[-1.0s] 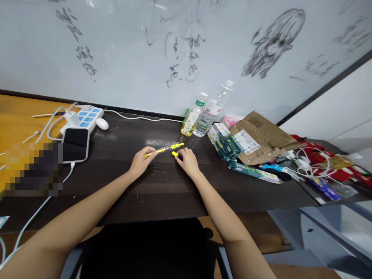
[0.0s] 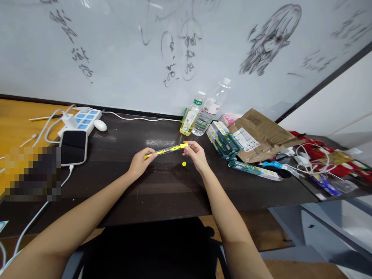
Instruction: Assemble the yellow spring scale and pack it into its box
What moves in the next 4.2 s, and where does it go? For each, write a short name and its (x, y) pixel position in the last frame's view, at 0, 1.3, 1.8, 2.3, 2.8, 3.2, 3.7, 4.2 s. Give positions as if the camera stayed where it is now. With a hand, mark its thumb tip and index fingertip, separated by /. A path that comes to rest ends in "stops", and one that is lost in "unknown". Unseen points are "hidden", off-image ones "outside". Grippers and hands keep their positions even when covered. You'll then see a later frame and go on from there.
yellow scale end cap: (184, 145) (183, 149) (184, 149) (184, 150) (180, 152) (181, 153) (182, 150) (177, 146)
right hand: (185, 147)/(184, 143) (185, 147)/(183, 147) (187, 145)/(186, 149) (187, 145)/(187, 151) (182, 148)/(183, 153) (182, 147)/(180, 151) (186, 146)/(184, 147) (182, 156)/(185, 156)

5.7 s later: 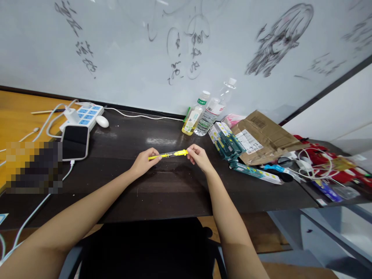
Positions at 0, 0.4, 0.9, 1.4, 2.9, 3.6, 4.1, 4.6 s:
right hand: (187, 148)/(188, 153) (187, 149)/(189, 155) (190, 146)/(188, 157) (188, 149)/(188, 152) (188, 147)/(187, 156) (186, 148)/(187, 160) (185, 149)/(188, 156) (185, 150)/(182, 148)

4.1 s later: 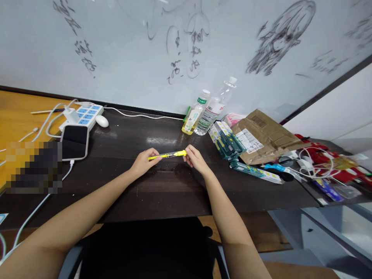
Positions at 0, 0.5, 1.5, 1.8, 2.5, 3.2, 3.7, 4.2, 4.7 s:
yellow spring scale body: (167, 156) (168, 155) (168, 158) (162, 171) (158, 180) (142, 158) (148, 167) (151, 169) (151, 170)
U-shaped metal hanging loop: hidden (145, 153) (145, 153) (145, 153) (145, 153) (153, 153) (157, 153) (164, 154) (164, 154)
left hand: (161, 158)/(158, 158) (162, 160)/(159, 160) (165, 167)/(163, 162) (169, 167)/(170, 157) (169, 170)/(173, 156) (141, 142)/(138, 135) (155, 154)/(155, 142) (160, 158)/(161, 147) (160, 158)/(161, 146)
right hand: (185, 149)/(188, 155) (185, 150)/(182, 147) (184, 150)/(181, 149) (177, 156)/(173, 155) (172, 161)/(169, 160) (149, 158)/(147, 158) (162, 160)/(162, 159) (165, 158)/(164, 157) (165, 156)/(164, 156)

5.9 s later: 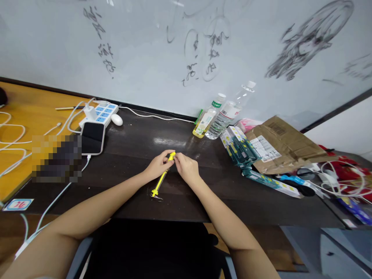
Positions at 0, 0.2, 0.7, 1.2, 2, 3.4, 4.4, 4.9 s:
left hand: (173, 162)/(175, 152) (174, 162)/(176, 151) (172, 161)/(175, 153) (171, 155)/(171, 152) (174, 155)/(176, 156) (171, 154)/(175, 150) (171, 159)/(175, 152) (173, 157)/(177, 151)
right hand: (176, 158)/(175, 160) (176, 157)/(175, 158) (175, 158)/(175, 161) (176, 157)/(175, 157) (175, 160)/(173, 151) (173, 163)/(178, 161) stops

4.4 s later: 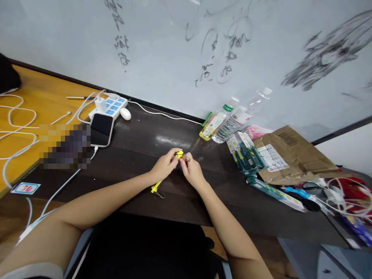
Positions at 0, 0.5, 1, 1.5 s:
U-shaped metal hanging loop: (185, 160) (186, 161) (180, 171) hidden
right hand: (181, 160)/(183, 164) (181, 162)/(183, 163) (184, 160)/(182, 156) (183, 159)/(181, 156)

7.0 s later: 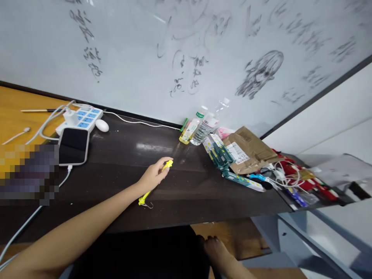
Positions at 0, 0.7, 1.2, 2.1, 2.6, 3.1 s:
left hand: (168, 168)/(172, 161) (160, 166)/(163, 156) (162, 167)/(164, 157) (161, 169)/(164, 161) (163, 167)/(166, 163) (162, 163)/(164, 163)
right hand: (211, 248)/(203, 249) (169, 159)/(172, 165) (165, 166)/(167, 172) (166, 166)/(165, 168) (165, 166)/(165, 170) (163, 164)/(167, 166)

